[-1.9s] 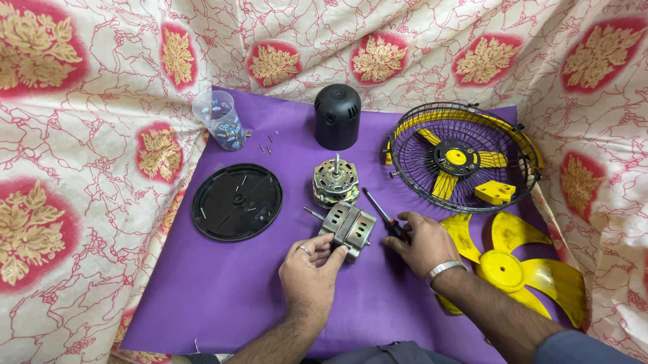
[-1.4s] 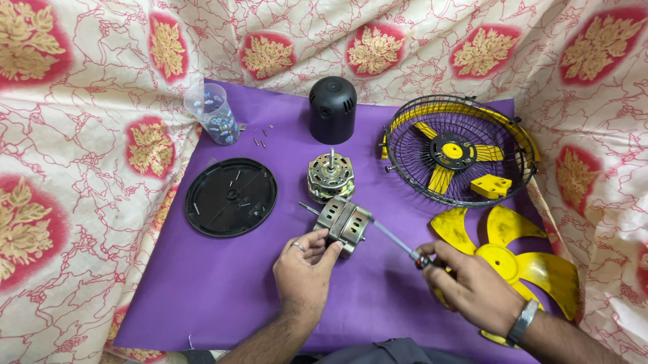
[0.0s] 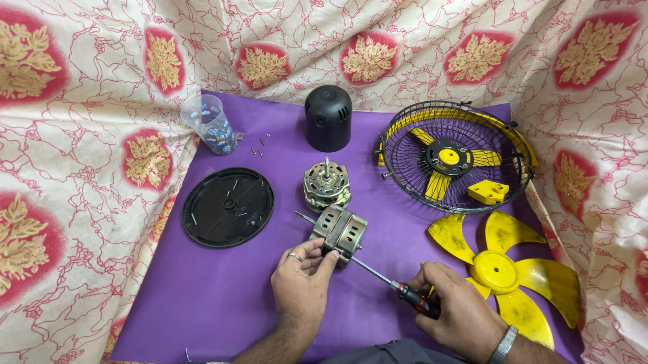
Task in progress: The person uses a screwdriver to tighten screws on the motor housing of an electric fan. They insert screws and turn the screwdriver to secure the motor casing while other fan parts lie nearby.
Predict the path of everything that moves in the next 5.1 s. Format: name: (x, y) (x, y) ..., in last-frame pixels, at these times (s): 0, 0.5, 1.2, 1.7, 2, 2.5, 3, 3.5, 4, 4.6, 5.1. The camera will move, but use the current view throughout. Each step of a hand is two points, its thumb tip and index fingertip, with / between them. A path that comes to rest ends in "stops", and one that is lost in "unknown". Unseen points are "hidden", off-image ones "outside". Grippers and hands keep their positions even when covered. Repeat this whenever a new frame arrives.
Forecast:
black and red screwdriver: (397, 286) (399, 281) (400, 263) (399, 257) (402, 261) (403, 265) (400, 267) stops
fan motor with slotted metal housing: (339, 233) (339, 230) (337, 221) (341, 212) stops
left hand: (334, 255)/(322, 243) (334, 252)/(323, 241) (332, 243)/(320, 231) (333, 232)/(323, 220) stops
right hand: (414, 313)/(415, 285) (414, 312)/(422, 288) (430, 279)/(431, 272) (430, 276)/(425, 270) (420, 289)/(432, 271) (419, 293)/(434, 275) (418, 295)/(430, 289) (423, 291)/(429, 299) (418, 287)/(421, 294) (408, 294)/(419, 292) (416, 284)/(419, 292)

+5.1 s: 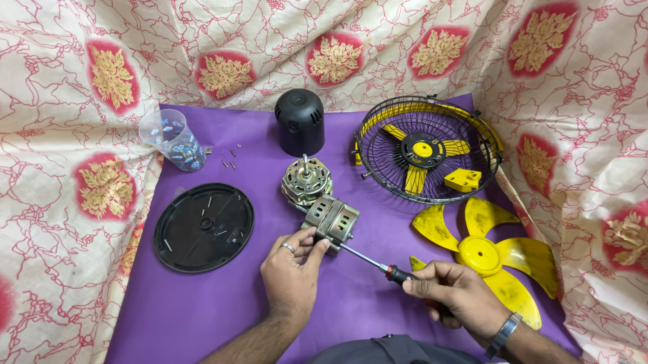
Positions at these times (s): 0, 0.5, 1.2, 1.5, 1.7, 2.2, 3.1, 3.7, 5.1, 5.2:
black and red screwdriver: (388, 270) (386, 269) (387, 266) (389, 263) (385, 263) (409, 245) (413, 235) (409, 235) (411, 228) (410, 225)
left hand: (325, 243)/(315, 229) (325, 242)/(314, 228) (325, 244)/(311, 227) (300, 219)/(283, 200) (309, 222)/(302, 202) (322, 242)/(308, 224) (333, 241)/(319, 205) (333, 247)/(320, 211) stops
right hand: (409, 282)/(413, 289) (412, 277)/(417, 292) (410, 274)/(413, 282) (421, 268)/(417, 275) (426, 270)/(420, 271) (454, 243)/(454, 242) (454, 222)/(456, 224) (453, 221)/(450, 225) (455, 212)/(480, 209) (457, 209)/(478, 203)

